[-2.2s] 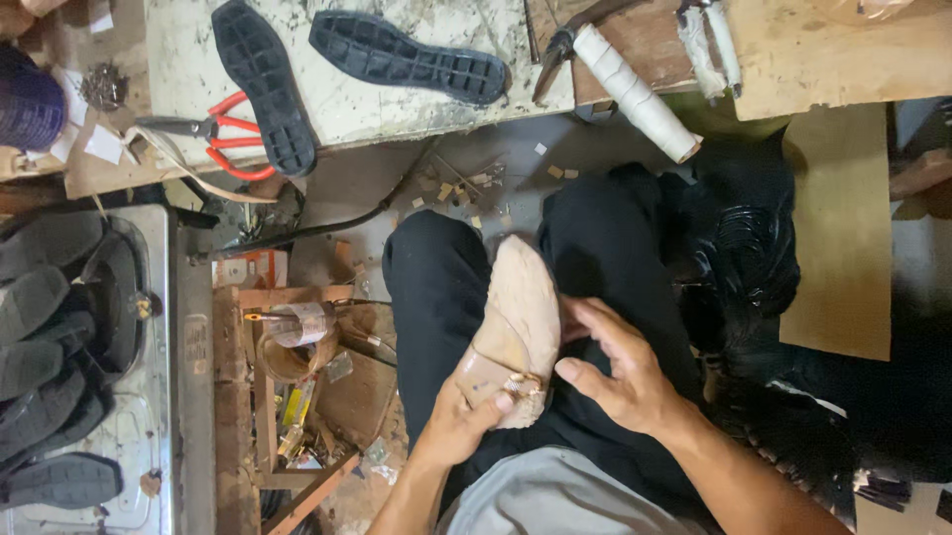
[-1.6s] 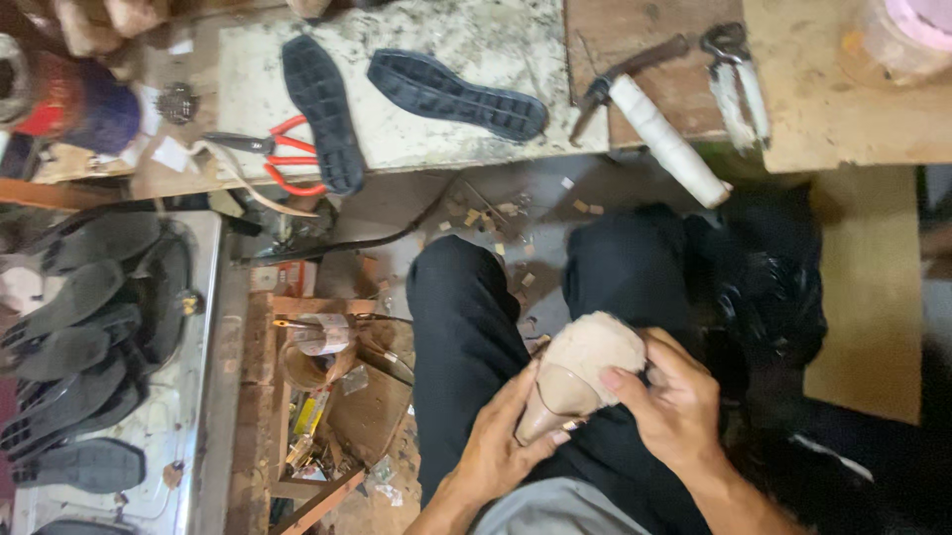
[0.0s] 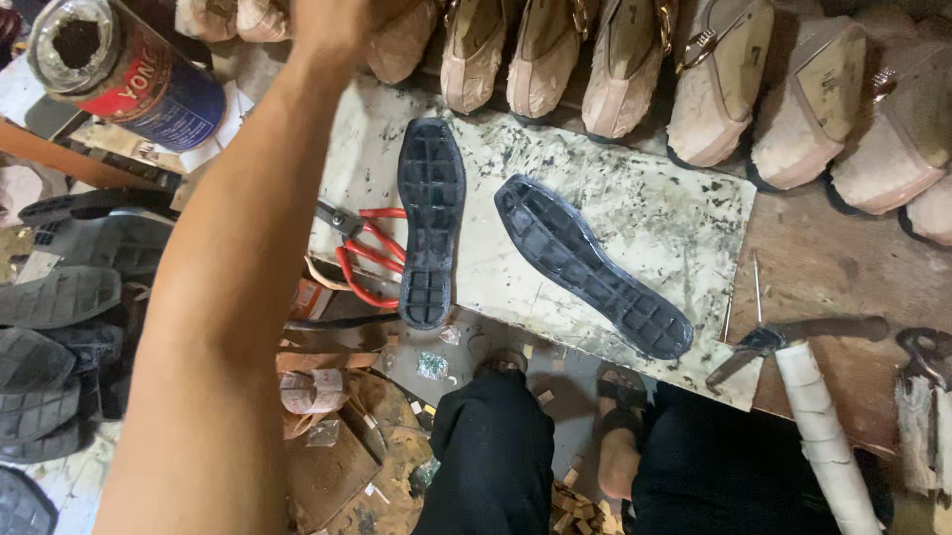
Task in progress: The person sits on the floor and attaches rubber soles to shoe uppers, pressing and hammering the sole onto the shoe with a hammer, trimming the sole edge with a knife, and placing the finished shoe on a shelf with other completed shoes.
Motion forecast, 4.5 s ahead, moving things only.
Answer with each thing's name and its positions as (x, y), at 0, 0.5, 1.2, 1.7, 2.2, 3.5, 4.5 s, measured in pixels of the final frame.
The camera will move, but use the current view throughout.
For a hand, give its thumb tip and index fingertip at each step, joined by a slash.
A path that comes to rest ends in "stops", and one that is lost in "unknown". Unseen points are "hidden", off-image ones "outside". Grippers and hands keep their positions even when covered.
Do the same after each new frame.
beige buckled shoe upper on a last: (262, 18) (308, 113) (407, 313) outside outside outside outside

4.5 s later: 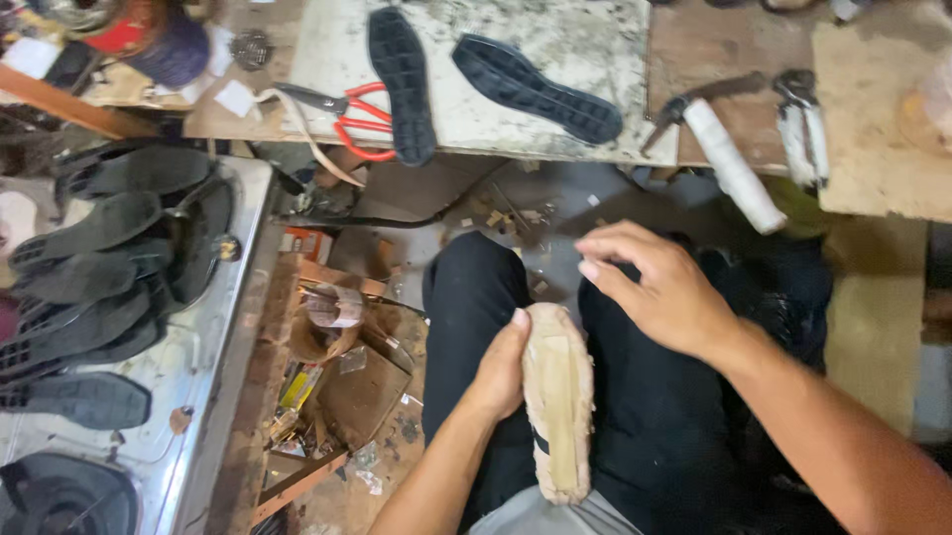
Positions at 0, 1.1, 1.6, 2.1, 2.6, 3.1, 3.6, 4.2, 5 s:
beige buckled shoe upper on a last: (556, 401) (571, 398) (548, 388) (549, 379) (563, 394) (571, 376) (562, 382) (556, 429) (554, 450)
black rubber sole: (535, 92) (535, 92) (535, 92) (528, 79) (631, 344) (600, 433) (592, 444) (568, 480) (535, 491)
left hand: (520, 311)/(567, 317) (549, 340)/(566, 309) (525, 331)/(542, 307) (537, 328)/(534, 297) (496, 347)/(516, 304) (524, 362)/(564, 334) (550, 407)/(554, 347) (527, 442)/(532, 405) (497, 464)/(489, 448)
right hand: (593, 273)/(588, 253) (564, 219)/(566, 195) (589, 236)/(591, 208) (515, 105)/(515, 64) (664, 338)/(650, 317) (626, 438)/(615, 434) (615, 445)/(608, 440) (584, 491)/(577, 477) (585, 510)/(591, 498)

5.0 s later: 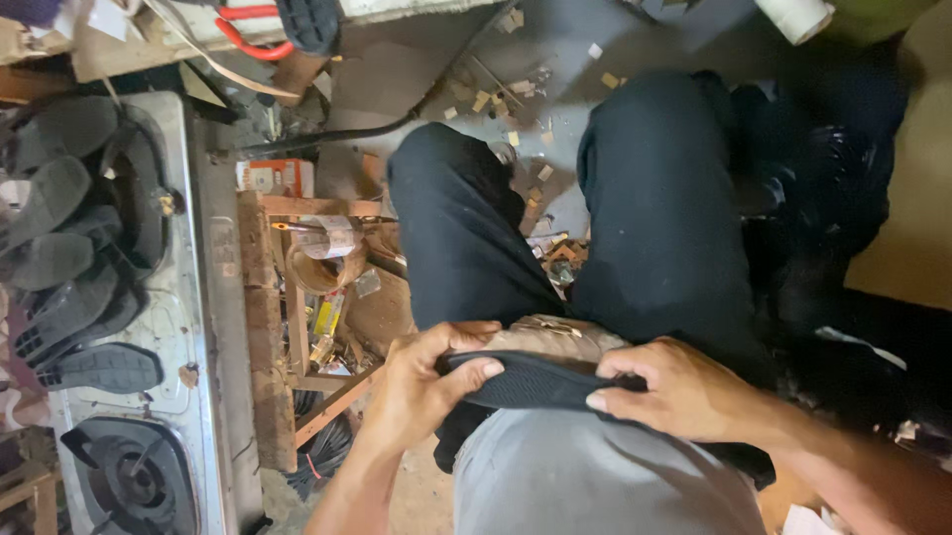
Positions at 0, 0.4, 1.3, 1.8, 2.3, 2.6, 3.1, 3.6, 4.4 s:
beige buckled shoe upper on a last: (550, 342) (548, 342) (566, 339) (570, 236) (580, 222) (579, 210) (574, 259) (547, 282) (538, 293)
black rubber sole: (538, 383) (539, 375) (564, 369) (583, 288) (582, 288) (583, 277) (582, 311) (567, 342) (530, 331)
left hand: (488, 366)/(478, 351) (494, 358)/(485, 338) (538, 367)/(533, 339) (567, 304)/(544, 260) (572, 255)/(559, 233) (577, 243)/(557, 213) (587, 293)/(581, 221) (568, 311)/(547, 255) (542, 345)/(539, 295)
right hand: (588, 398)/(598, 384) (594, 386)/(601, 374) (592, 368)/(605, 362) (615, 250)/(627, 202) (608, 261)/(625, 225) (611, 255)/(625, 225) (614, 304)/(627, 270) (587, 343)/(605, 304) (566, 334)/(575, 308)

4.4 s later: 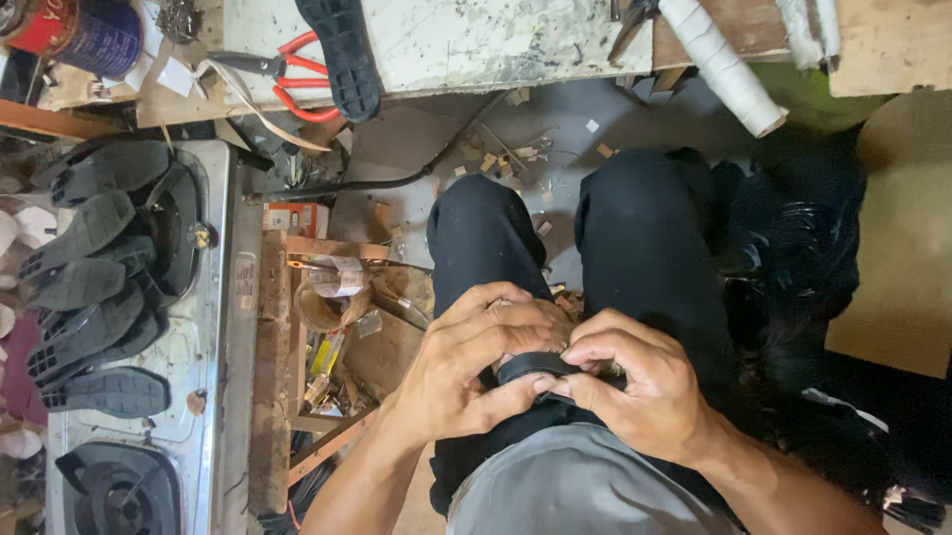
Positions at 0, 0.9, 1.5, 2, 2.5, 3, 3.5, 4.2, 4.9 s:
beige buckled shoe upper on a last: (543, 339) (533, 367) (531, 365) (548, 383) (566, 392) (577, 427) (591, 446) (556, 350) (557, 354)
black rubber sole: (535, 372) (532, 408) (529, 411) (543, 418) (579, 410) (581, 453) (593, 466) (516, 365) (524, 377)
left hand: (545, 385)/(545, 340) (499, 409)/(497, 386) (503, 420)/(503, 396) (513, 427)/(537, 372) (558, 431)/(587, 367) (554, 466)/(596, 395) (562, 481)/(601, 420) (527, 349)/(478, 214) (481, 323)/(484, 274)
right hand: (566, 378)/(574, 354) (560, 414)/(567, 385) (550, 405)/(570, 402) (570, 424)/(577, 399) (579, 415)/(597, 390) (612, 466)/(617, 431) (621, 474)/(631, 437) (585, 426)/(578, 343) (597, 392)/(583, 330)

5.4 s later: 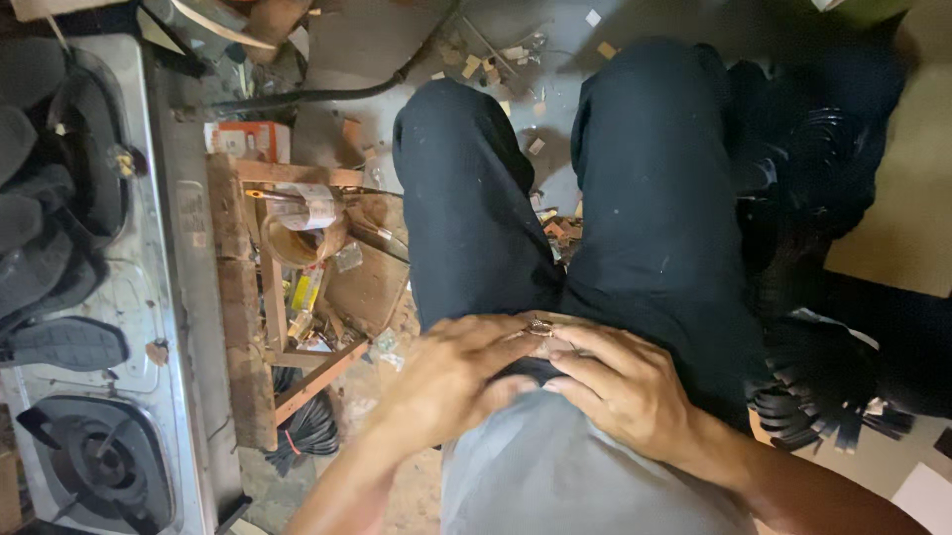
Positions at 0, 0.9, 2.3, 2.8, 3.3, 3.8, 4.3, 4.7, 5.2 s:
beige buckled shoe upper on a last: (541, 336) (510, 374) (579, 335) (576, 338) (577, 312) (567, 285) (619, 368) (625, 450) (599, 331)
black rubber sole: (535, 370) (513, 323) (620, 331) (618, 336) (619, 306) (609, 259) (645, 365) (653, 458) (634, 326)
hammer with white-wrapped handle: outside outside (742, 369) (711, 307) (705, 264) (746, 269) (819, 468) (828, 467) (839, 446)
left hand: (521, 379)/(525, 338) (426, 294)/(425, 216) (583, 214)/(589, 186) (603, 227)/(587, 192) (624, 282)/(579, 194) (624, 280)/(618, 172) (629, 396)/(653, 317) (623, 473)/(660, 411) (630, 375)/(670, 253)
right hand: (554, 383)/(560, 355) (559, 328)/(554, 308) (655, 352)/(656, 326) (657, 291)/(646, 295) (661, 259)/(654, 279) (693, 274)/(670, 241) (693, 435)/(696, 375) (714, 476)/(709, 449) (702, 399)/(716, 385)

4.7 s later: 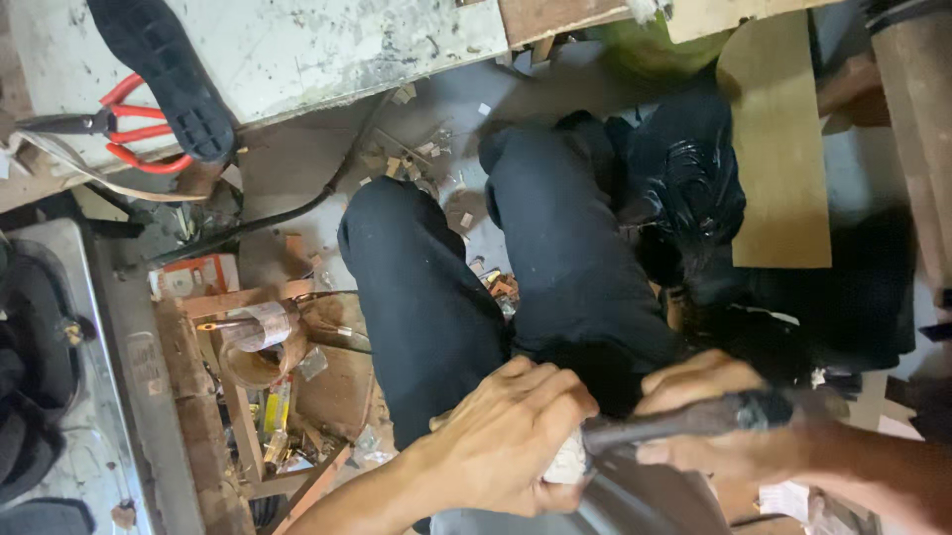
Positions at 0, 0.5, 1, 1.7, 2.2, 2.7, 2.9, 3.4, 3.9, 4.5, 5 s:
beige buckled shoe upper on a last: (562, 458) (518, 361) (557, 364) (497, 290) (495, 282) (501, 298) (504, 304) (510, 312) (503, 325) (507, 313) (488, 301)
black rubber sole: (586, 458) (544, 349) (539, 321) (534, 289) (532, 276) (540, 287) (541, 290) (551, 288) (535, 312) (540, 293) (521, 282)
hammer with white-wrapped handle: (707, 421) (686, 392) (696, 340) (650, 400) (661, 382) (630, 320) (630, 317) (662, 319) (630, 308) (637, 290) (625, 261)
left hand: (569, 480)/(578, 414) (553, 391)/(553, 283) (604, 414)/(560, 266) (483, 290)/(534, 289) (493, 299)/(520, 286) (499, 324)/(540, 324) (503, 329)/(537, 321) (487, 335)/(487, 257) (497, 248)/(509, 238) (507, 237)/(504, 256) (480, 224)/(490, 231)
right hand: (640, 459)/(634, 437) (611, 395)/(620, 380) (627, 356)/(620, 292) (593, 397)/(595, 338) (575, 382)/(582, 374) (576, 309)/(595, 334) (577, 296)/(597, 333) (613, 320)/(579, 306) (574, 299)/(559, 290) (588, 279)/(591, 306) (575, 266)/(553, 250)

